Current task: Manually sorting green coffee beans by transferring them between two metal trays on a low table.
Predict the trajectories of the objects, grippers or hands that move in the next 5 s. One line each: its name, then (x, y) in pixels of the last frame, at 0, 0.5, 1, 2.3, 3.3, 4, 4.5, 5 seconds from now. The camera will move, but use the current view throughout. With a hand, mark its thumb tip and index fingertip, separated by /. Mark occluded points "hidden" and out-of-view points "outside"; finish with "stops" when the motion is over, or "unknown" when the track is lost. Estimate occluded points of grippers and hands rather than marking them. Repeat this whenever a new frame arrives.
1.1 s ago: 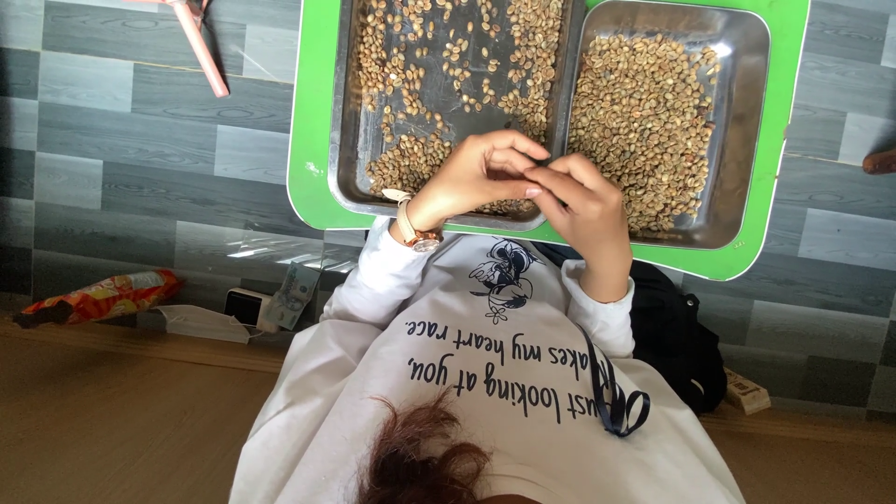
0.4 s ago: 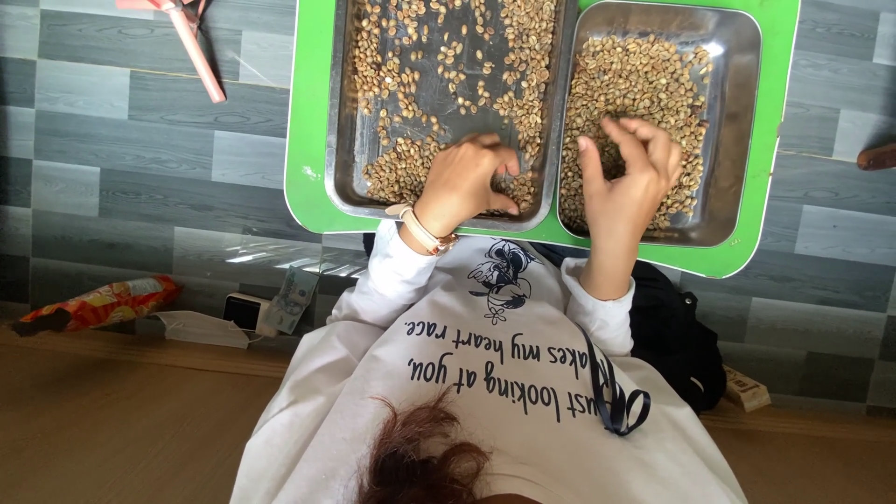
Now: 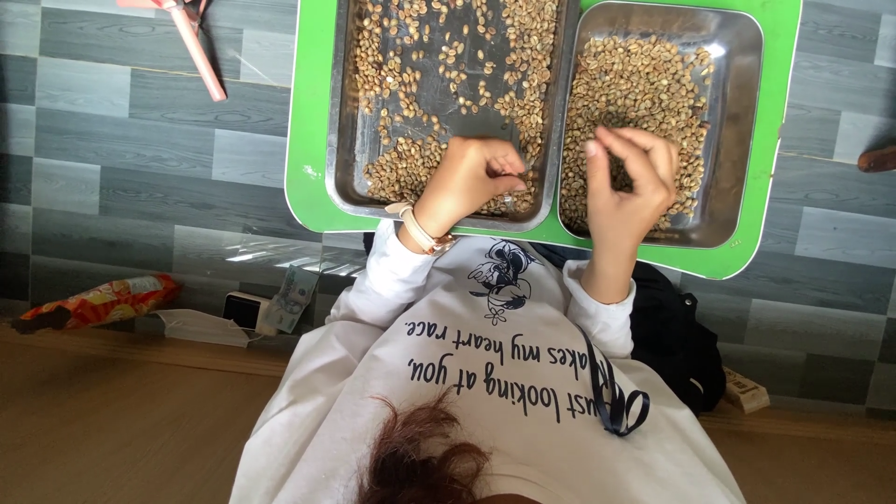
green coffee bean: (524, 176) (519, 188) (552, 165) hidden hidden hidden hidden hidden
left hand: (520, 189)/(523, 174) (532, 203)/(537, 165) (527, 172)/(527, 157) (526, 197)/(532, 177) (520, 201)/(529, 191) (525, 184)/(528, 178) (525, 193)/(532, 141) (523, 198)/(535, 164)
right hand: (595, 137)/(596, 127) (518, 189)/(510, 181) (557, 157)/(558, 158) (519, 191)/(520, 178) (565, 143)/(589, 118) (518, 185)/(517, 174) (524, 184)/(520, 177) (601, 140)/(617, 124)

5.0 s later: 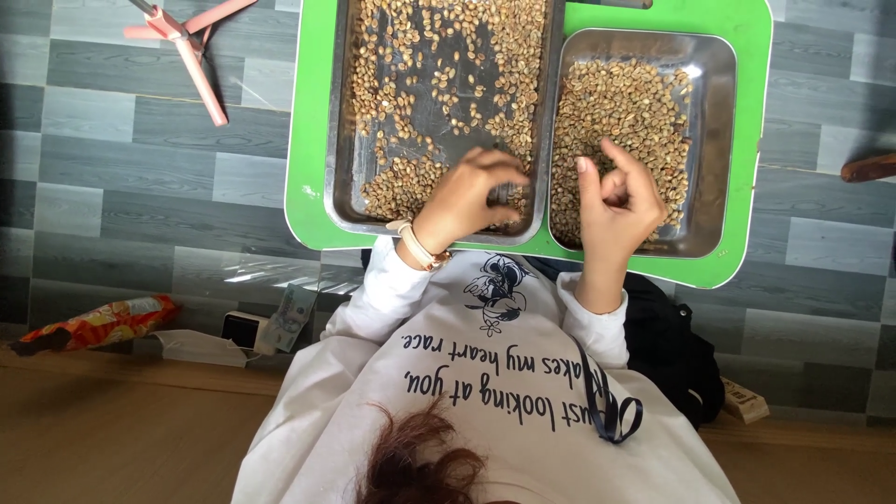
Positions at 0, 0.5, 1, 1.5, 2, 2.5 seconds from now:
left hand: (517, 214)/(528, 182) (508, 206)/(514, 206) (520, 208)/(525, 178) (522, 213)/(527, 178) (488, 203)/(489, 172) (456, 208)/(461, 204)
right hand: (589, 158)/(603, 142) (563, 167)/(565, 158) (520, 205)/(514, 193) (522, 200)/(516, 194) (601, 153)/(605, 142) (566, 167)/(571, 153)

